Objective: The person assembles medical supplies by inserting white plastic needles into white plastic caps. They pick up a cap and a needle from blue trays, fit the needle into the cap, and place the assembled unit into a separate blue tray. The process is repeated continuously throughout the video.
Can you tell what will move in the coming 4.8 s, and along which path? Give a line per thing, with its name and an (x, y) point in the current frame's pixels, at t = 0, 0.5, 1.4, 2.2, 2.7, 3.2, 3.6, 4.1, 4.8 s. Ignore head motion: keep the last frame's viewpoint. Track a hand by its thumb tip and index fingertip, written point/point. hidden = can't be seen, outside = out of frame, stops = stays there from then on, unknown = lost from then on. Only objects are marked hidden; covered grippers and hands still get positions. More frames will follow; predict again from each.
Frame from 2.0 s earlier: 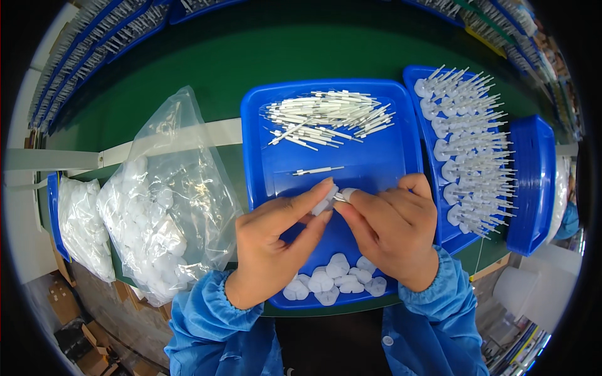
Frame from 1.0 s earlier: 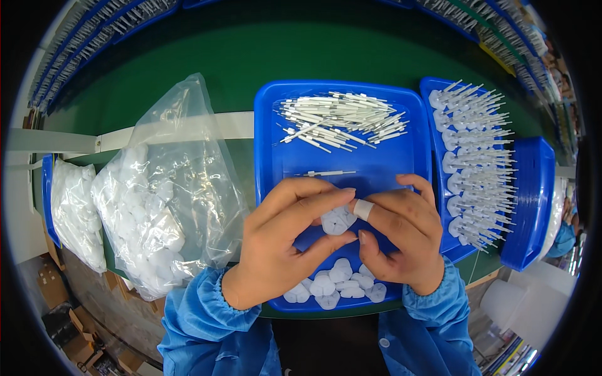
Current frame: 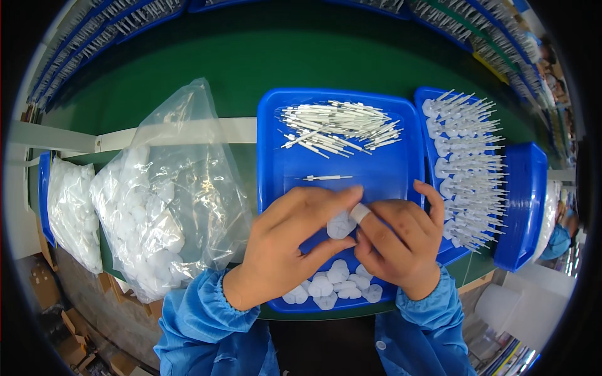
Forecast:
white plastic cap: (340, 225) (323, 203) (322, 195) (339, 203) (333, 211) (338, 218) (344, 224) (353, 231) (323, 188)
white plastic needle: hidden (320, 247) (343, 228) (347, 237) (346, 227) hidden hidden hidden (330, 228)
white plastic needle: (327, 178) (327, 178) (327, 178) (327, 178) (327, 178) (327, 178) (327, 178) (327, 178) (367, 204)
left hand: (345, 244)/(354, 202) (319, 217)/(329, 180) (316, 211)/(325, 176) (320, 219)/(340, 191) (321, 223)/(338, 194) (333, 239)/(341, 196) (334, 238)/(350, 199) (337, 243)/(361, 208) (303, 209)/(331, 170)
right hand: (370, 228)/(363, 207) (370, 157)/(368, 145) (356, 223)/(360, 206) (340, 223)/(347, 218) (340, 218)/(348, 210) (346, 224)/(356, 212) (351, 232)/(357, 200) (355, 235)/(362, 216) (369, 215)/(369, 196)

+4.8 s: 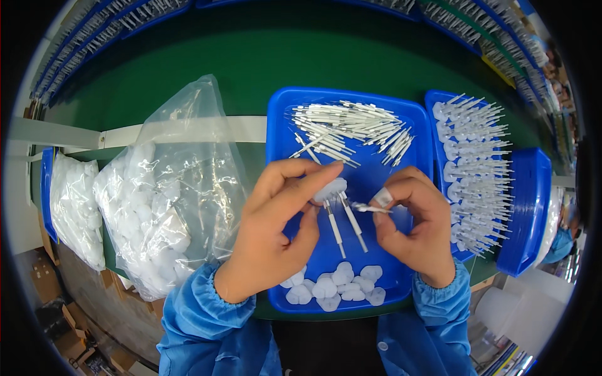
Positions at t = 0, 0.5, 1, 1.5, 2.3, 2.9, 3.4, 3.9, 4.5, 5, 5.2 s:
white plastic cap: (329, 190) (325, 196) (325, 196) (335, 201) (335, 212) (341, 212) (353, 226) (363, 243) (414, 252) (444, 256) (448, 249)
white plastic needle: (335, 230) (329, 238) (337, 230) (335, 234) (351, 242) hidden hidden hidden hidden hidden hidden
white plastic needle: (353, 222) (348, 233) (344, 222) (342, 232) (352, 233) hidden hidden hidden hidden hidden hidden
white plastic needle: (373, 209) (364, 214) (362, 211) (357, 210) hidden hidden hidden hidden hidden hidden hidden
left hand: (308, 210)/(337, 172) (314, 217)/(330, 170) (308, 211)/(329, 179) (316, 214)/(338, 189) (320, 226)/(341, 193) (337, 235)/(340, 189) (338, 237)/(361, 200) (341, 244)/(369, 191) (353, 247)/(369, 231) (395, 337)/(427, 330) (432, 373)/outside
right hand: (375, 217)/(375, 199) (357, 226)/(364, 206) (355, 224)/(359, 203) (349, 221)/(358, 212) (347, 219)/(354, 211) (361, 225)/(368, 192) (361, 225)/(364, 205) (374, 248)/(380, 232) (383, 248)/(385, 238) (441, 269)/(456, 267) (450, 260)/(459, 260)

